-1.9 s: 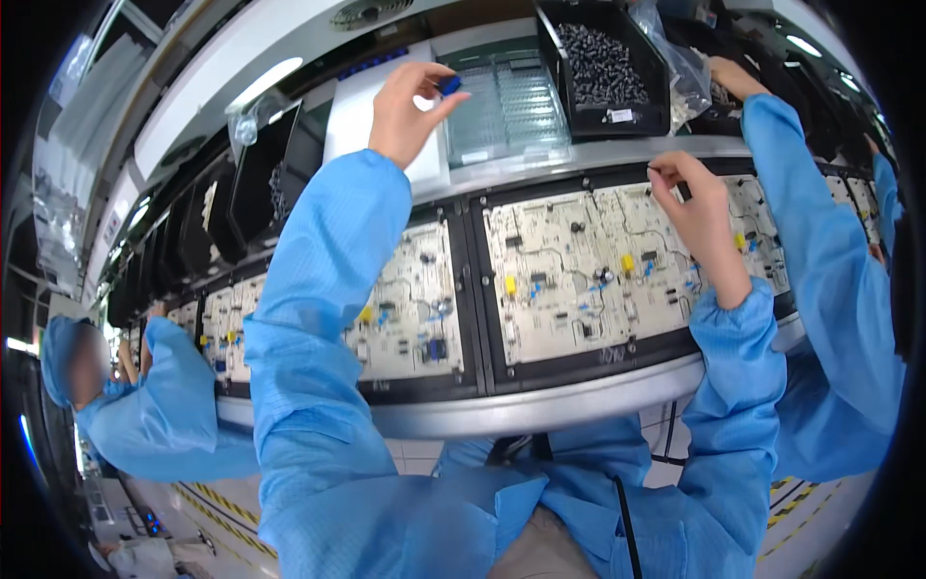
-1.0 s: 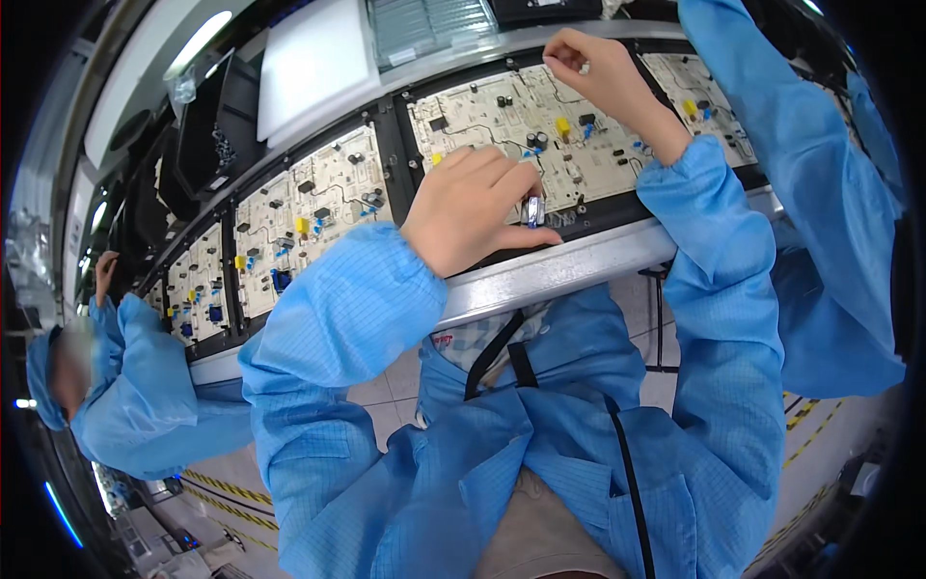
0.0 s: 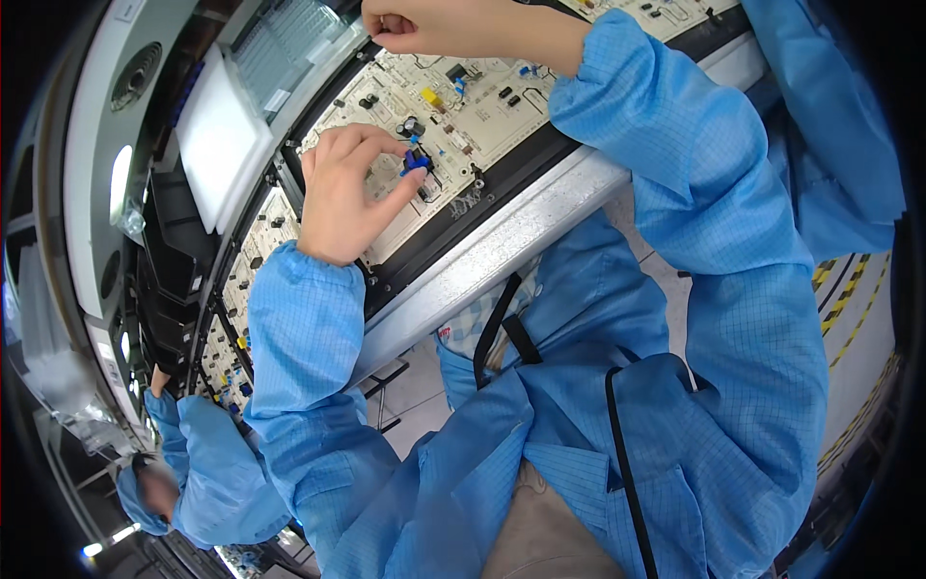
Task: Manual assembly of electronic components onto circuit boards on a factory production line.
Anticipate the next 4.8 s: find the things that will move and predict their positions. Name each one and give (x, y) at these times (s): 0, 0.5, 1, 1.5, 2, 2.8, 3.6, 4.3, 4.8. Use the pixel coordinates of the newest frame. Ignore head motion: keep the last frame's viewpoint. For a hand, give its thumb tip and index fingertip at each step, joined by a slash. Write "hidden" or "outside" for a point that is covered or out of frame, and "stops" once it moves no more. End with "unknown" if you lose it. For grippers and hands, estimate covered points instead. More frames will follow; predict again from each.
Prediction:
black cylindrical capacitor: hidden hidden hidden hidden hidden hidden (201, 234) (273, 202) (278, 181)
left hand: (415, 179)/(400, 154) (417, 179)/(398, 159) (432, 183)/(408, 155) (263, 174)/(245, 162) (180, 228)/(178, 225) (189, 216)/(185, 219) (183, 235)/(197, 230) (248, 202)/(273, 200) (264, 197)/(280, 175)
right hand: (386, 33)/(393, 25) (391, 33)/(397, 23) (392, 18)/(393, 4) (462, 2)/outside (481, 7)/(468, 7) (483, 10)/(474, 5) stops

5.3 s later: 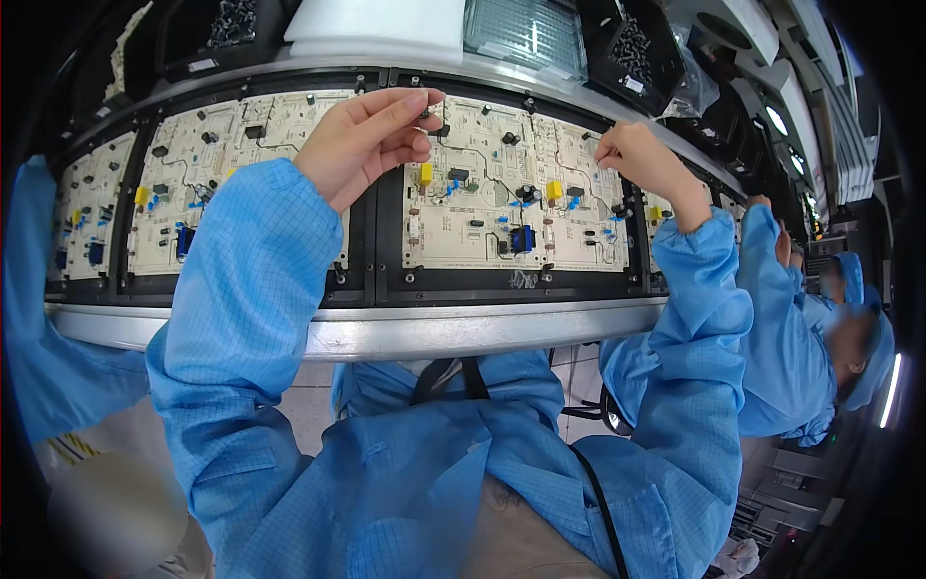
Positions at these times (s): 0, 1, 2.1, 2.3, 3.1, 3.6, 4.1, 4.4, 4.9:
black cylindrical capacitor: (425, 111) (444, 118) hidden hidden (509, 164) (546, 203) (593, 243) stops
left hand: (415, 96)/(438, 101) (436, 102)/(453, 108) (488, 161)/(498, 154) (487, 163)/(494, 155) (509, 177)/(511, 157) (543, 218)/(549, 196) (596, 257)/(595, 240) stops
right hand: (607, 162)/(603, 157) (608, 160)/(603, 152) (567, 0)/outside outside/(571, 2) (549, 148)/(547, 139) (543, 143)/(540, 135) (569, 117)/(571, 103) (651, 52)/(654, 48) (623, 67)/(625, 65)

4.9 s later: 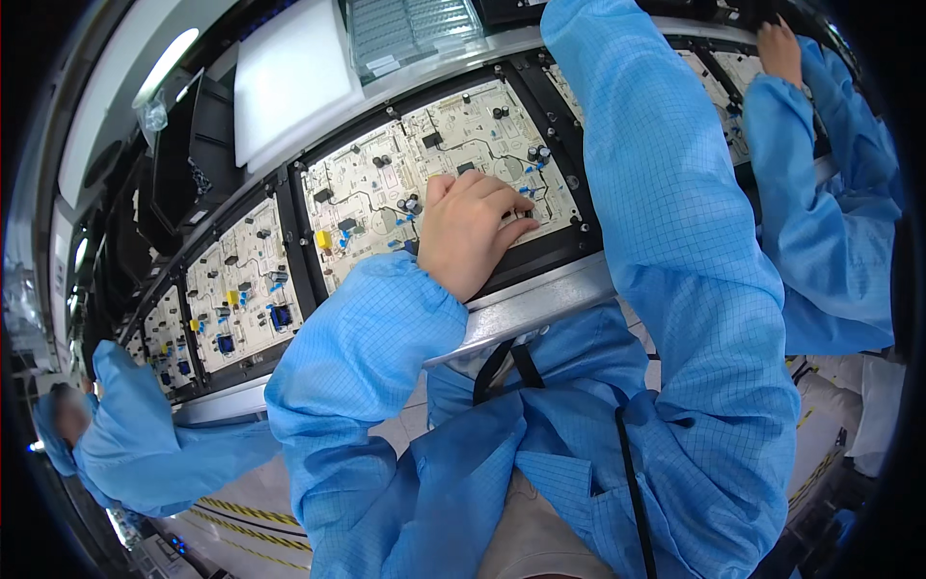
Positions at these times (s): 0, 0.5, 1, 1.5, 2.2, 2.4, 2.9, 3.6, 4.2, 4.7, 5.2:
blue rectangular component: hidden hidden hidden hidden outside outside outside (458, 143) (523, 197) (533, 202) (543, 195)
small black capacitor: hidden hidden hidden hidden (598, 47) (606, 56) (624, 71) (616, 70) (629, 79) stops
left hand: (530, 224)/(522, 212) (525, 224)/(518, 213) (524, 224)/(515, 214) (295, 47)/(280, 36) outside outside outside (453, 157)/(451, 130) (534, 211)/(509, 183) (542, 220)/(517, 185) (551, 216)/(528, 178)
right hand: outside outside outside (596, 59)/(584, 53) (615, 56)/(607, 44) (620, 64)/(612, 53) (627, 76)/(623, 68) (623, 70)/(619, 63) (611, 55)/(606, 42) outside outside

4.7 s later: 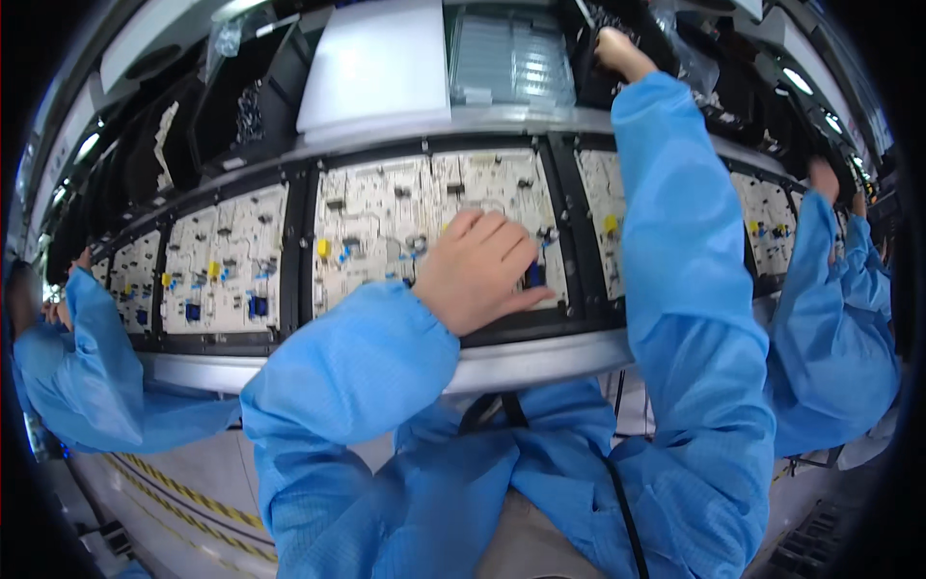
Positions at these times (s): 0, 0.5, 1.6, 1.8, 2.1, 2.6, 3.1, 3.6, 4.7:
left hand: (537, 294)/(524, 255) (544, 292)/(535, 252) (535, 267)/(527, 232) (467, 151)/(462, 133) (421, 128)/(421, 118) (420, 98)/(415, 88) (384, 56)/(354, 37) (259, 53)/(255, 62) (250, 83)/(251, 74)
right hand: (583, 59)/(588, 52) (608, 61)/(612, 61) (627, 139)/(610, 139) (571, 263)/(560, 233) (561, 279)/(550, 251) (559, 283)/(549, 255) (663, 179)/(652, 169) (659, 168)/(656, 156) (656, 167)/(654, 159)

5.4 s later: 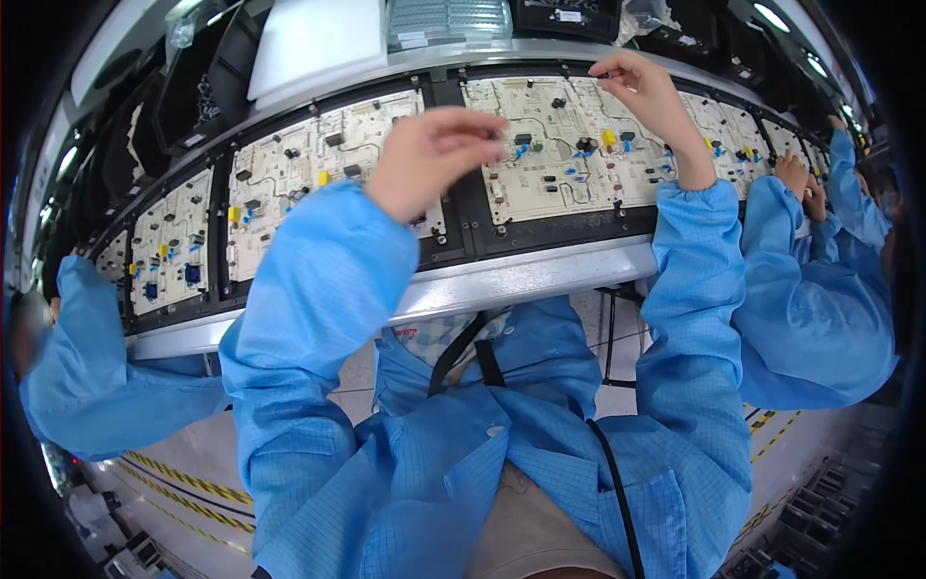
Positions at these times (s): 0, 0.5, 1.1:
small black capacitor: (600, 77) (621, 72) hidden
black cylindrical capacitor: (499, 136) (558, 184) (558, 189)
left hand: (491, 146)/(500, 123) (555, 195)/(564, 176) (562, 199)/(563, 185)
right hand: (603, 80)/(596, 70) (627, 76)/(625, 67) (623, 82)/(623, 77)

